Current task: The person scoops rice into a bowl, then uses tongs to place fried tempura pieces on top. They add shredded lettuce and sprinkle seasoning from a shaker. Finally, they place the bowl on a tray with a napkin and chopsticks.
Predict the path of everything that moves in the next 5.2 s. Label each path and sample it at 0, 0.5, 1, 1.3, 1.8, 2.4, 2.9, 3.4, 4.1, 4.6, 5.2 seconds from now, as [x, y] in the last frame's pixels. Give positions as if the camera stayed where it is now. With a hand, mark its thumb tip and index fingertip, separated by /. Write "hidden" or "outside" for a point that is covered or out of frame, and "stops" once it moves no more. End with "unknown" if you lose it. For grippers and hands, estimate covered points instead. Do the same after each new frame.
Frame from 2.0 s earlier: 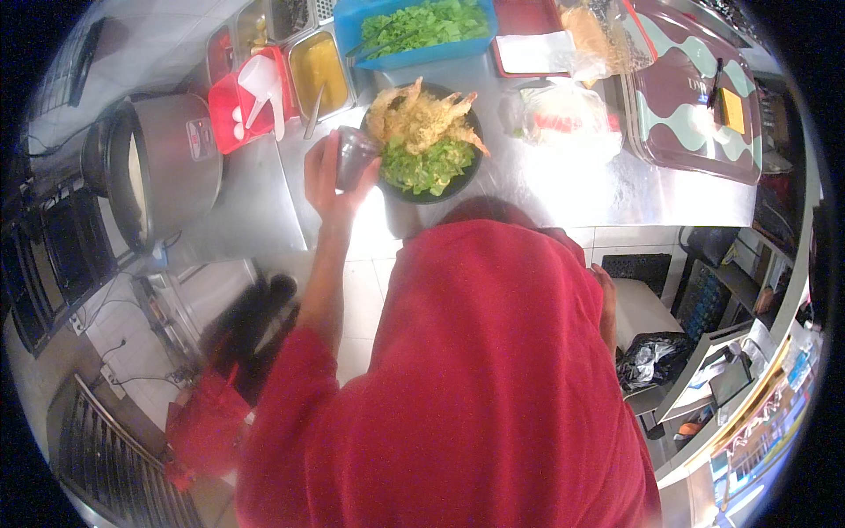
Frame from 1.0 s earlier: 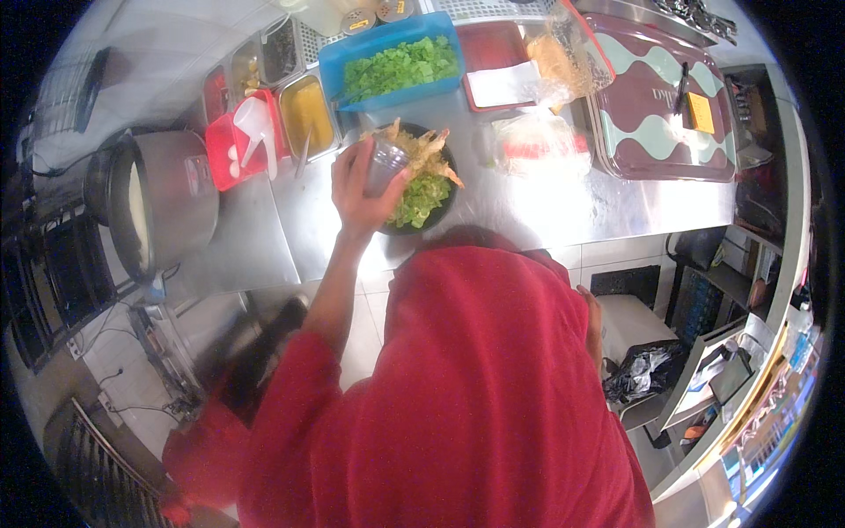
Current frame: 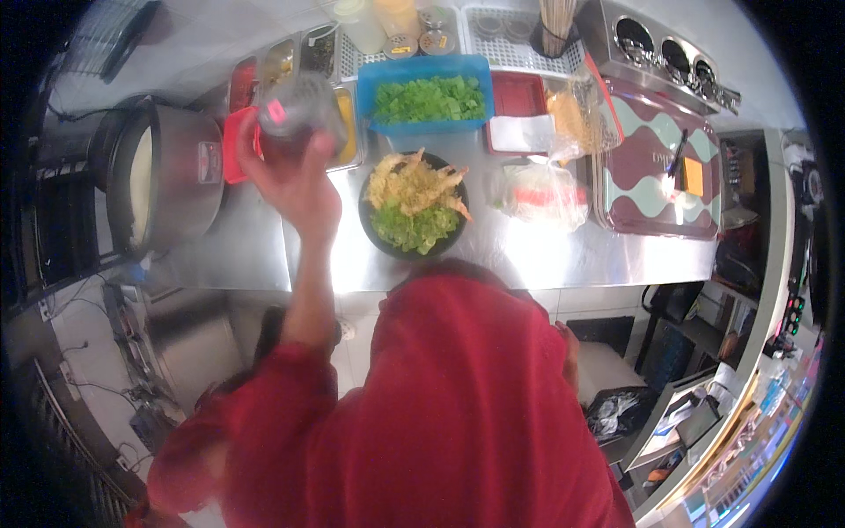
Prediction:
clear seasoning shaker: [298, 116] [358, 41] [361, 55] stops
black bowl of tempura and lettuce: [413, 205] [413, 205] [413, 205] [413, 205] [421, 231] [628, 198] [628, 195] [619, 193] [606, 192] [637, 205] [689, 191]
yellow sticky note pad: [693, 177] [693, 177] [693, 177] [693, 177] [693, 177] [701, 181] [695, 178] [724, 199] stops
left hand: [331, 133]/[260, 109] [377, 44]/[345, 31] [357, 67]/[341, 52] [371, 241]/[354, 229] [379, 268]/[380, 242] [590, 216]/[592, 191] [595, 223]/[591, 199] [587, 223]/[584, 202] [576, 219]/[569, 198] [610, 227]/[602, 202] [663, 197]/[658, 183]
right hand: [564, 327]/[556, 321] [566, 331]/[559, 323] [566, 331]/[558, 323] [557, 327]/[550, 321] [594, 317]/[588, 309] [676, 187]/[706, 186] [673, 182]/[712, 173] [707, 201]/[744, 207] [726, 207]/[726, 212] [730, 244]/[719, 246] [704, 264]/[703, 254]

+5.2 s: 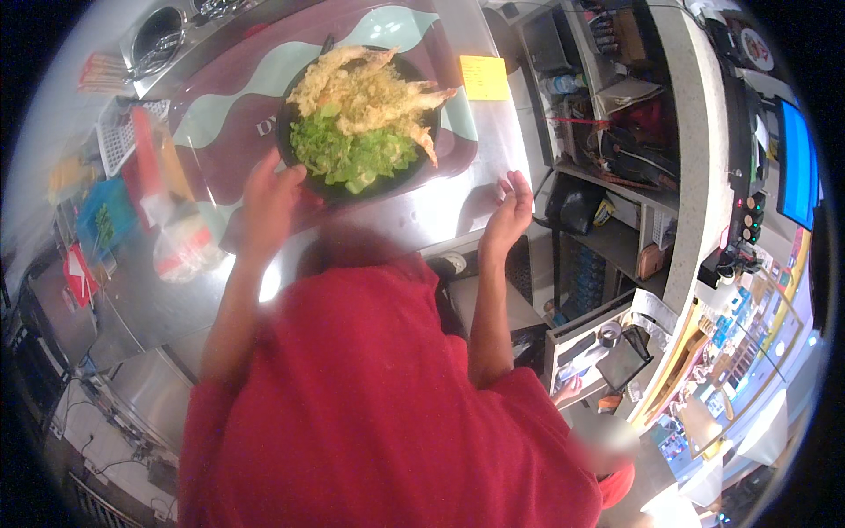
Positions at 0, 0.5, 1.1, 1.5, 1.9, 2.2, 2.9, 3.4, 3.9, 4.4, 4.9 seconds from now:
black bowl of tempura and lettuce: [359, 123] [367, 77] [366, 74] [364, 75] [370, 72] [381, 62] [366, 67] stops
black pen: [327, 44] [288, 88] [250, 142] [227, 182] [166, 272] [174, 305] [174, 294] [173, 286] stops
white paper napkin: [156, 210] [156, 210] [156, 210] [156, 210] [156, 210] [156, 210] [156, 210] [156, 210] [165, 203] [164, 204] [114, 217]
left hand: [299, 168]/[304, 144] [306, 118]/[309, 95] [300, 117]/[284, 108] [231, 230]/[228, 231] [194, 301]/[195, 301] [199, 319]/[200, 317] [166, 253]/[151, 240] [168, 245]/[168, 239] [183, 212]/[182, 211] [171, 215]/[172, 209] [111, 233]/[107, 235]
right hand: [514, 191]/[515, 174] [518, 176]/[526, 160] [411, 158]/[402, 157] [410, 134]/[396, 150] [422, 120]/[410, 137] [443, 105]/[434, 111] [415, 208]/[407, 217] [435, 241]/[425, 242] [429, 238]/[421, 239] [432, 238]/[422, 239] [451, 232]/[444, 226]

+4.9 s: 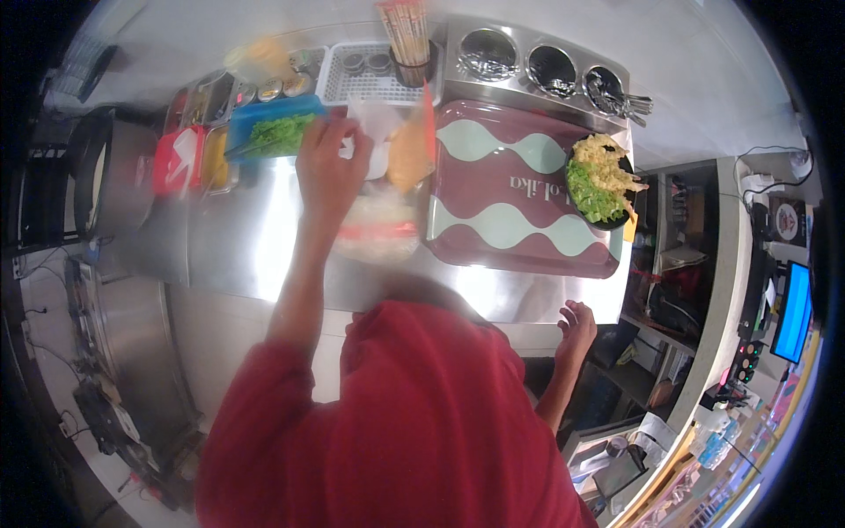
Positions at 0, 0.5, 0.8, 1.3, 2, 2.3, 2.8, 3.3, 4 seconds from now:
white paper napkin: [371, 127] [476, 130] [487, 135] [483, 135] [478, 135] [487, 150] [485, 141] [478, 139] [498, 136]
left hand: [362, 135]/[358, 132] [499, 178]/[496, 169] [500, 178]/[501, 171] [471, 141]/[478, 138] [447, 132]/[446, 133] [456, 136]/[451, 132] [457, 126]/[461, 119] [490, 81]/[489, 73] [472, 12]/[466, 5]
right hand: [582, 305]/[574, 302] [599, 300]/[590, 300] [605, 294]/[596, 295] [585, 220]/[587, 209] [509, 149]/[509, 142] [521, 148]/[520, 142] [510, 126]/[507, 123] [513, 143]/[510, 134] [523, 213]/[521, 203]

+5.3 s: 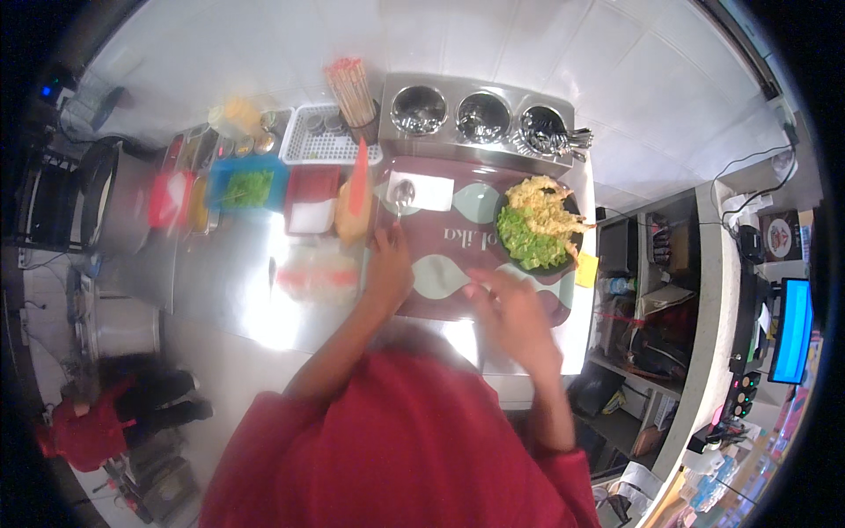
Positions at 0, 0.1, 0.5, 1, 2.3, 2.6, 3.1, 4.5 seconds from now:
metal fork: hidden hidden hidden [436, 123] [422, 227] [426, 227] [420, 228] hidden
left hand: [400, 256]/[394, 220] [398, 255]/[390, 222] [378, 281]/[373, 250] [369, 281]/[369, 252] [419, 242]/[420, 248] [427, 236]/[424, 242] [423, 231]/[417, 231] [521, 419]/[522, 413]
right hand: [477, 289]/[477, 276] [502, 231]/[506, 220] [534, 125]/[529, 118] [468, 130]/[457, 132] [503, 298]/[499, 289] [536, 278]/[528, 271] [539, 260]/[529, 260] [492, 479]/[490, 472]

